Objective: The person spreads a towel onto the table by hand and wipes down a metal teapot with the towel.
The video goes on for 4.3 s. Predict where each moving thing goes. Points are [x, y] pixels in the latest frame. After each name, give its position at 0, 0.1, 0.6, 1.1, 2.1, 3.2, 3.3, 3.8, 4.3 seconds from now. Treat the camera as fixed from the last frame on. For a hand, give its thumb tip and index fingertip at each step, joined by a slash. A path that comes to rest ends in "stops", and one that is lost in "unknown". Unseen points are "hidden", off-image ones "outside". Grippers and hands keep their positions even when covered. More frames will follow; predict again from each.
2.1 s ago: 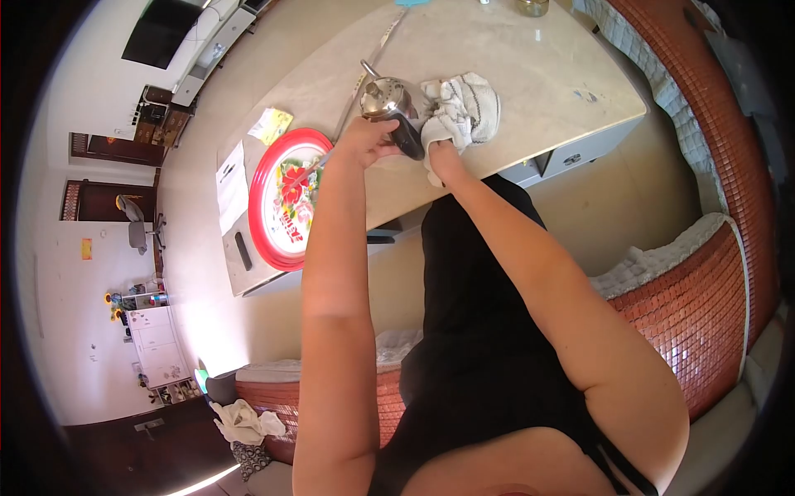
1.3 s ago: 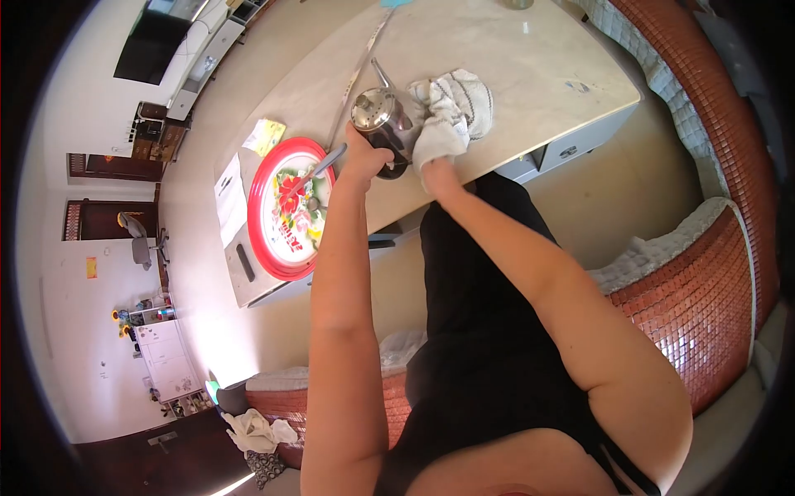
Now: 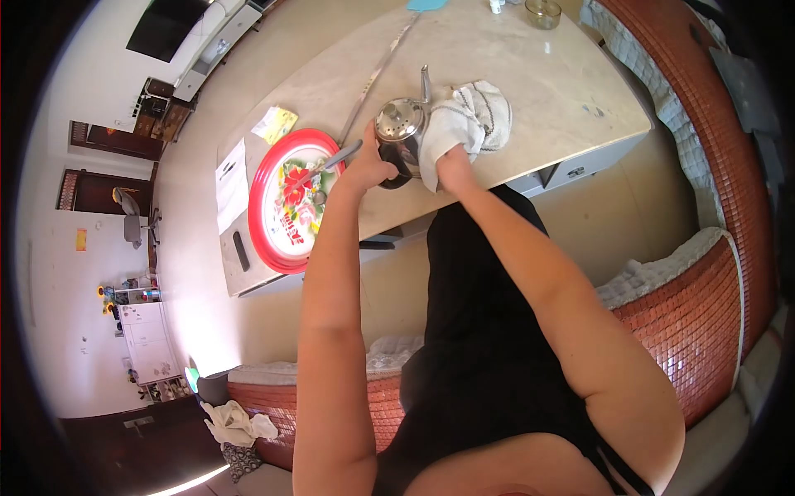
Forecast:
white striped towel: [463, 123] [471, 122] [470, 126] [469, 124] [463, 120] [474, 113] stops
left hand: [396, 170]/[379, 117] [392, 170]/[377, 118] [380, 169]/[377, 118] [372, 165]/[375, 117] [377, 161]/[374, 118] [379, 161]/[373, 118] [376, 162]/[370, 120] [379, 161]/[374, 121] [373, 152]/[381, 112]
right hand: [433, 146]/[428, 133] [442, 140]/[435, 133] [441, 154]/[438, 143] [437, 165]/[431, 153] [428, 138]/[423, 124] [443, 124]/[442, 126] [448, 140]/[445, 132] [446, 123]/[445, 119] [446, 139]/[447, 121]

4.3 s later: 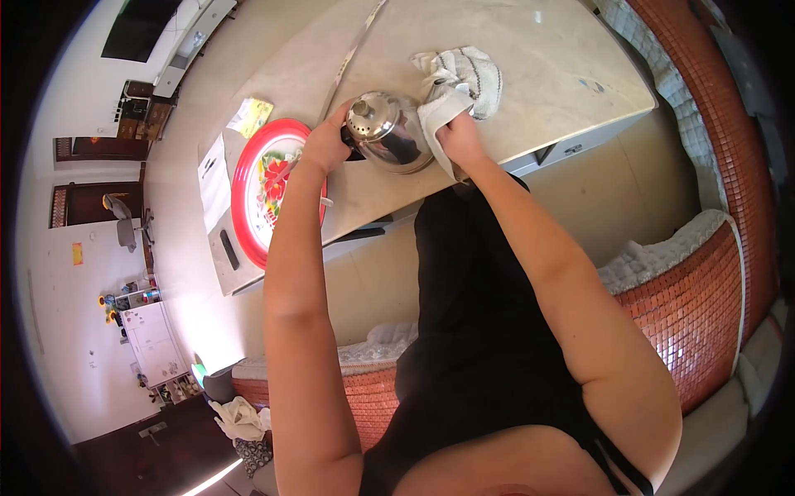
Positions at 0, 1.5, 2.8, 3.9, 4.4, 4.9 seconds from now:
stainless steel teapot: [389, 129] [381, 123] [378, 118] stops
white striped towel: [457, 92] [450, 93] [438, 109] [414, 114] [417, 112] [424, 108]
left hand: [350, 142]/[356, 98] [340, 124]/[361, 82] [336, 97]/[342, 84] [336, 97]/[342, 82] unknown
right hand: [429, 122]/[429, 102] [425, 135]/[427, 111] [433, 141]/[432, 127] [404, 144]/[402, 127] [402, 146]/[399, 125] [415, 139]/[408, 128]

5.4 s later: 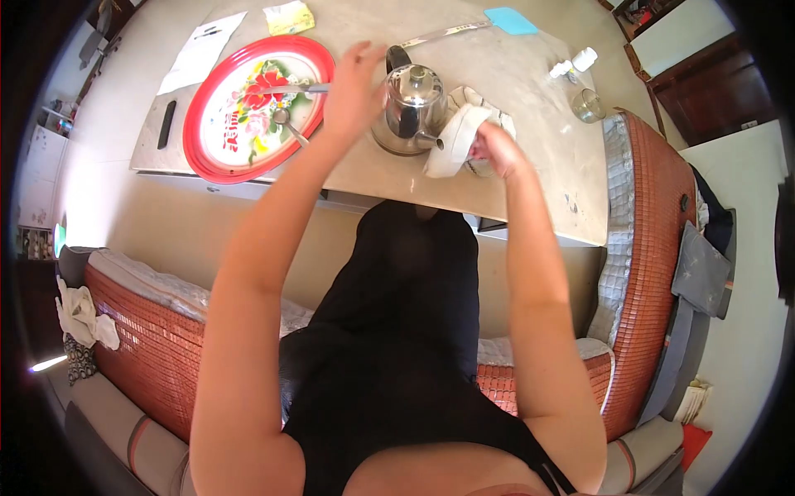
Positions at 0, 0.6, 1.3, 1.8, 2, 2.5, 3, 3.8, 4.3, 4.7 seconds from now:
stainless steel teapot: [411, 107] [418, 104] [431, 101] [430, 98] [424, 110] [412, 106] stops
white striped towel: [466, 129] [462, 131] [487, 138] [475, 140] [480, 143] [471, 133] [454, 133] [457, 130] [448, 130] [448, 131]
left hand: [386, 89]/[383, 41] [414, 116]/[410, 67] [439, 152]/[418, 138] [430, 140]/[421, 123] [402, 145]/[397, 131] [396, 138]/[388, 123] [393, 139]/[387, 129] [398, 131]/[381, 108] stops
right hand: [469, 115]/[452, 128] [420, 128]/[428, 140] [440, 134]/[451, 138] [422, 156]/[433, 152] [442, 161]/[454, 155] [420, 122]/[445, 101] [424, 127]/[440, 104] [426, 126]/[440, 105] [431, 122]/[436, 102] [432, 123]/[440, 97]

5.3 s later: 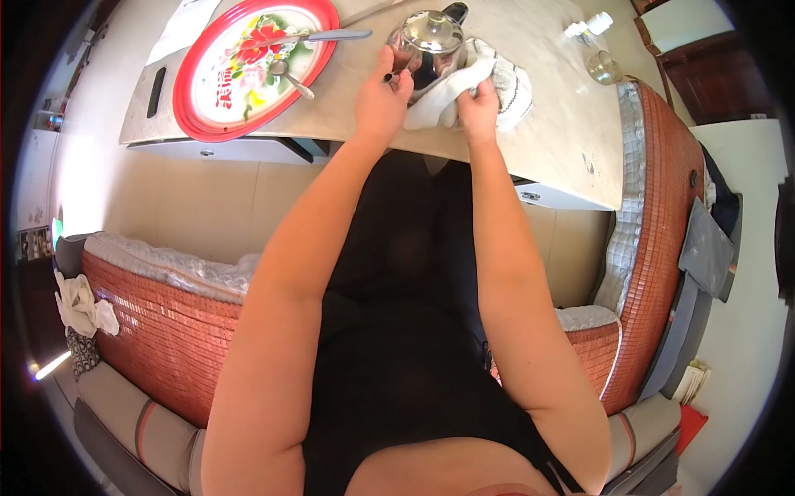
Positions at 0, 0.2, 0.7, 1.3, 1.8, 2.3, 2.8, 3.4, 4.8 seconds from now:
white striped towel: [477, 83] [480, 88] [477, 86] [479, 85] [481, 88] [498, 94] [491, 97] [508, 91] [499, 97]
left hand: [409, 78]/[390, 55] [407, 76]/[387, 54] [407, 76]/[389, 52] [403, 73]/[385, 52] [404, 74]/[388, 52] [390, 70]/[386, 56] [394, 66]/[390, 50] [394, 66]/[398, 48] [403, 68]/[410, 52]
right hand: [456, 87]/[462, 70] [444, 108]/[455, 86] [421, 125]/[418, 101] [416, 130]/[414, 103] [425, 131]/[417, 106] [418, 93]/[413, 84] [416, 133]/[417, 117] [444, 84]/[464, 57] [414, 106]/[430, 87]

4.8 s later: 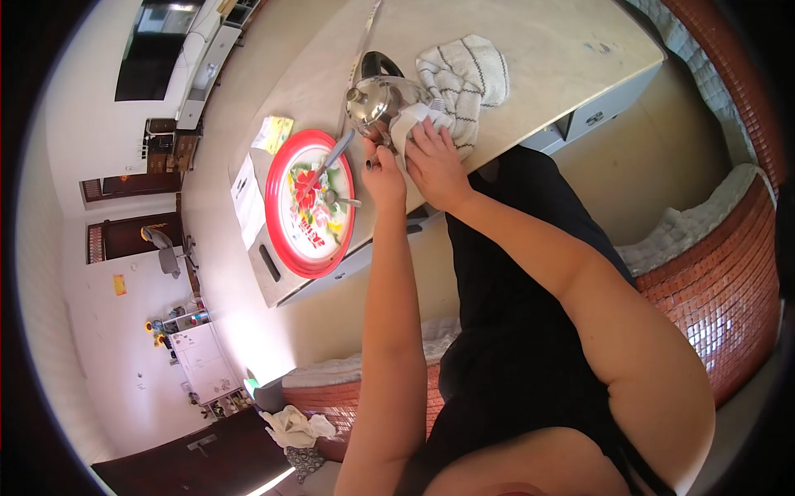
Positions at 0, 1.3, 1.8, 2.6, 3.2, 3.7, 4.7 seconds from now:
right hand: [412, 161]/[407, 138] [433, 162]/[426, 140] [433, 160]/[418, 138] [429, 167]/[427, 138] [410, 179]/[418, 152] [432, 118]/[429, 88] [410, 142]/[424, 100]

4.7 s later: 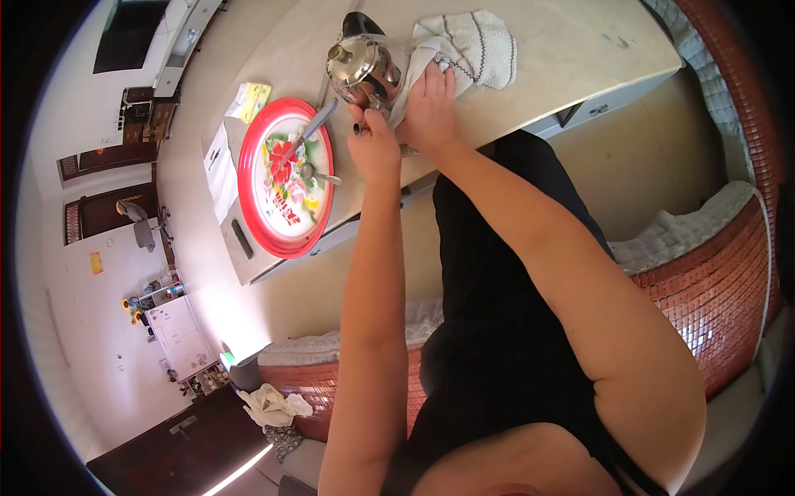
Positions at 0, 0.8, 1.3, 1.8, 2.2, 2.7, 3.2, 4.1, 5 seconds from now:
left hand: [369, 108]/[368, 101] [357, 103]/[355, 91] [351, 103]/[352, 92] [354, 103]/[352, 92] [356, 101]/[349, 92] [360, 98]/[356, 84] [366, 100]/[362, 86] [355, 100]/[359, 87] [347, 100]/[354, 90]
right hand: [400, 116]/[421, 71] [421, 95]/[427, 52] [392, 115]/[413, 56] [382, 104]/[402, 52] [374, 99]/[399, 42] [419, 106]/[419, 61] [409, 123]/[414, 80] [410, 106]/[431, 75] [422, 81]/[420, 67]

